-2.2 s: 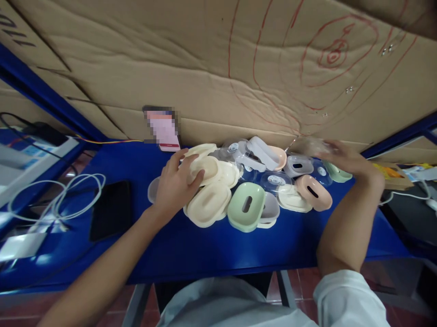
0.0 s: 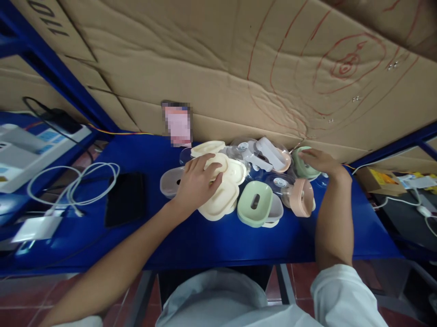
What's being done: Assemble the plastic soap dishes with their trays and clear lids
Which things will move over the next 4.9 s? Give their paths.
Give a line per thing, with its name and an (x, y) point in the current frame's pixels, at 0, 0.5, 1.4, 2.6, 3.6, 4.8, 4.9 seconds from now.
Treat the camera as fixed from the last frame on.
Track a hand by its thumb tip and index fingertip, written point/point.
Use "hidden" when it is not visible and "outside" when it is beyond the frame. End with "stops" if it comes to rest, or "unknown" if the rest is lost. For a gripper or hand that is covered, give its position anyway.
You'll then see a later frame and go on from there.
green slotted soap dish: (255, 203) (255, 203) (256, 204) (221, 234) (220, 243) (216, 255) (217, 255)
green slotted soap dish: (305, 163) (318, 174) (326, 187) stops
cream oval tray: (220, 198) (218, 196) (197, 217) hidden (224, 254) hidden hidden
clear lid with sticker: hidden hidden hidden hidden (265, 171) (217, 257) (218, 255)
left hand: (218, 173)/(220, 168) (222, 172)/(217, 179) (196, 240)/(199, 236) (211, 255)/(220, 243) (211, 258)/(214, 248) (210, 260)/(208, 238) (211, 262)/(209, 240)
right hand: (299, 153)/(300, 154) (328, 162)/(323, 162) (281, 200)/(265, 196) (232, 250)/(223, 241) (275, 179)/(278, 173) (229, 260)/(218, 249) (227, 262)/(219, 245)

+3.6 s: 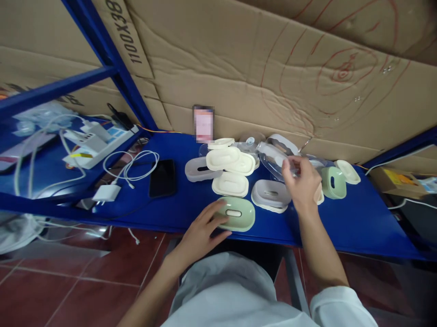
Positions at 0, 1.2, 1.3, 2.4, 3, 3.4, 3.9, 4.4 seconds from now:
green slotted soap dish: (235, 213) (232, 217) (233, 217) (357, 218) stops
lavender slotted soap dish: (271, 193) (271, 193) (271, 193) (273, 194) (269, 205) (262, 210) (265, 211) (256, 214)
cream oval tray: (230, 184) (230, 184) (230, 184) (230, 205) (221, 204) stops
cream oval tray: (274, 208) (274, 208) (274, 208) (269, 206) (259, 220) hidden hidden hidden
clear lid with sticker: (273, 159) (233, 214) (234, 213) (360, 215) stops
left hand: (227, 229)/(229, 221) (225, 231)/(225, 212) (226, 232)/(226, 213) (218, 218)/(225, 215) (249, 224)/(259, 219) (247, 223)/(252, 215) (246, 224)/(254, 215) (242, 223)/(243, 220)
right hand: (282, 164)/(285, 161) (241, 233)/(233, 218) (240, 235)/(234, 216) (280, 212)/(280, 198) (273, 222)/(269, 215) (261, 229)/(258, 221) (267, 225)/(261, 214) (247, 148)/(253, 138)

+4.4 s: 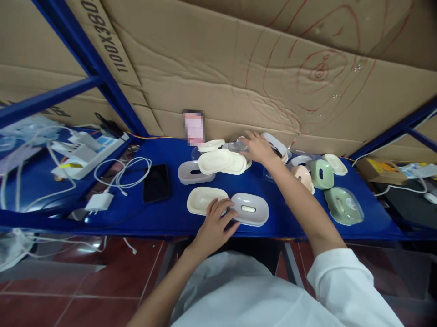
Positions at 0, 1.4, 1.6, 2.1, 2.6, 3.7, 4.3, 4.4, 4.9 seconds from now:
peach slotted soap dish: (304, 178) (304, 178) (304, 178) (304, 178) (300, 178) (235, 202) stops
lavender slotted soap dish: (249, 209) (259, 207) (344, 195) (369, 199) (368, 202) stops
cream oval tray: (206, 201) (206, 201) (210, 195) (210, 197) (233, 201) (237, 216) hidden hidden hidden
clear lid with sticker: (238, 144) (260, 205) (345, 193) (370, 197) stops
clear lid with sticker: (275, 172) (275, 172) (275, 172) (275, 172) (275, 172) (267, 170) (234, 198) stops
left hand: (237, 220)/(238, 217) (236, 222)/(242, 210) (224, 214)/(230, 208) (223, 211)/(226, 204) (223, 215)/(231, 205) (225, 218)/(233, 211) (224, 216)/(224, 198) (224, 216)/(223, 200) (224, 216)/(223, 206)
right hand: (238, 148)/(244, 137) (265, 224)/(266, 205) (331, 211)/(361, 199) (365, 202)/(382, 198) (285, 187)/(290, 177) (266, 188)/(264, 175) (246, 216)/(243, 197) (245, 218)/(240, 200) (246, 218)/(238, 203)

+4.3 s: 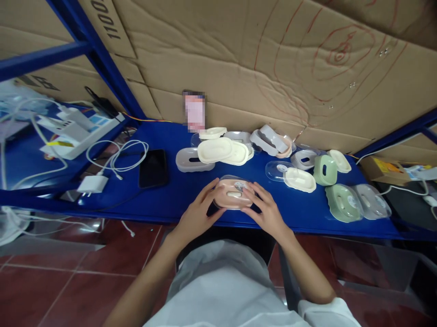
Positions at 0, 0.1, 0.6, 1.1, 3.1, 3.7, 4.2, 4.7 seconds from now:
peach slotted soap dish: (234, 194) (233, 194) (232, 194) (233, 196) hidden (375, 208) (370, 203) (370, 203)
lavender slotted soap dish: (194, 160) (194, 160) (194, 160) (194, 160) (194, 160) (194, 160) (194, 170) (223, 191)
cream oval tray: (215, 150) (215, 150) (215, 150) (215, 150) (215, 150) (215, 150) (215, 150) (227, 171)
clear lid with sticker: (234, 190) (233, 191) (233, 192) (234, 193) hidden (378, 206) (372, 200) (372, 200)
left hand: (222, 207)/(224, 188) (222, 207)/(222, 191) (222, 207)/(222, 196) (223, 209)/(225, 193) (222, 206)/(226, 200) (222, 207)/(226, 202) (203, 180)/(202, 171) (220, 203)/(223, 196)

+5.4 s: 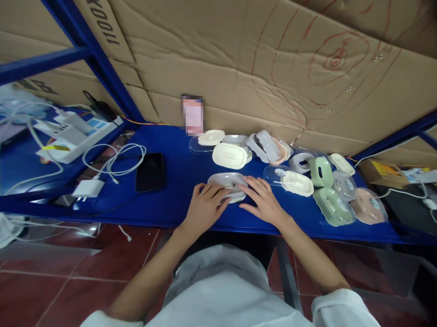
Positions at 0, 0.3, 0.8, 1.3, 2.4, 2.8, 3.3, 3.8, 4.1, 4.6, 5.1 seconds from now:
lavender slotted soap dish: (227, 186) (225, 190) (221, 191) (226, 198) (230, 201) (229, 202) (229, 202) (229, 202) (220, 203) (187, 178) (187, 178)
lavender slotted soap dish: (268, 145) (268, 145) (268, 145) (268, 145) (268, 145) (268, 145) (268, 145) (268, 145) (268, 145) (268, 145) (253, 157)
cream oval tray: (229, 156) (229, 156) (229, 156) (229, 156) (229, 156) (229, 156) (229, 156) (229, 156) (229, 156) (229, 190) (228, 202)
clear lid with sticker: hidden hidden (255, 144) (257, 154) (230, 199) (230, 199) (230, 199) (229, 200) (221, 200) (188, 174) (188, 174)
left hand: (228, 198)/(230, 194) (222, 205)/(227, 199) (218, 207)/(224, 200) (220, 213)/(226, 210) (219, 213)/(223, 201) (218, 214)/(221, 201) (219, 214)/(217, 201) (218, 212)/(220, 201) (210, 214)/(209, 204) (201, 197)/(203, 183) (220, 211)/(225, 194)
right hand: (241, 204)/(239, 187) (239, 203)/(231, 196) (250, 158)/(244, 150) (261, 155)/(259, 154) (241, 219)/(229, 207) (244, 218)/(228, 208) (244, 217)/(230, 204) (237, 220)/(234, 204) (243, 210)/(236, 193) (240, 201)/(234, 198) (253, 174)/(252, 163)

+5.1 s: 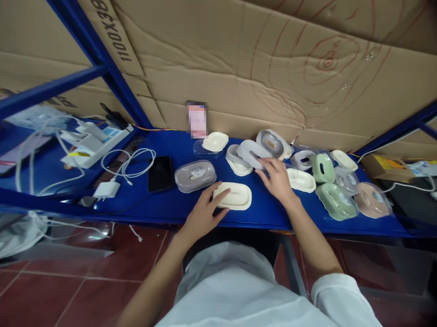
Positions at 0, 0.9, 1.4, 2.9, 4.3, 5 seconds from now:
lavender slotted soap dish: (255, 154) (233, 194) (233, 194) (227, 193) (210, 181) (210, 181)
lavender slotted soap dish: (238, 157) (238, 157) (238, 157) (238, 157) (264, 183) (249, 199)
cream oval tray: (232, 195) (237, 206) hidden hidden hidden hidden
cream oval tray: (240, 170) (240, 170) (240, 170) (240, 170) (267, 200) hidden
clear lid with sticker: (278, 173) (278, 172) (233, 190) (227, 189) (210, 177) (210, 177)
left hand: (225, 207)/(229, 190) (225, 207)/(230, 199) (225, 209)/(227, 190) (220, 205)/(218, 194) (251, 204)/(265, 198) (237, 212)/(241, 206)
right hand: (256, 171)/(255, 161) (274, 178)/(276, 166) (226, 211)/(222, 195) (248, 195)/(242, 177) (269, 203)/(263, 193) (274, 188)/(268, 176)

